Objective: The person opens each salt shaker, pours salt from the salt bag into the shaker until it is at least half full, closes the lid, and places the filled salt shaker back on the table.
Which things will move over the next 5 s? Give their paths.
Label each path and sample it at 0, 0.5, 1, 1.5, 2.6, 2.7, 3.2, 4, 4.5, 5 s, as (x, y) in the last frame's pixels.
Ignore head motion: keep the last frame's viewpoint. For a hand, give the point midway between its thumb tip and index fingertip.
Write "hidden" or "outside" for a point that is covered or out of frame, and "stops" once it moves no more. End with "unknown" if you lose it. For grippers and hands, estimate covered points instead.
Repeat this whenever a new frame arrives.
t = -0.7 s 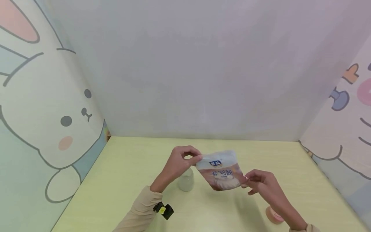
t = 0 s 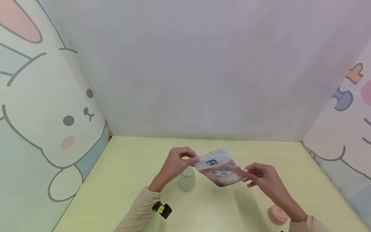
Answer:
white and pink salt bag: (220, 169) (218, 167) (215, 166) (213, 164) (209, 163) stops
left hand: (199, 162) (196, 161) (192, 162) (190, 161) (186, 163) (185, 163) (185, 164) stops
right hand: (246, 176) (245, 173) (242, 170) (241, 165) (237, 160) (237, 160) (236, 159) (234, 158) stops

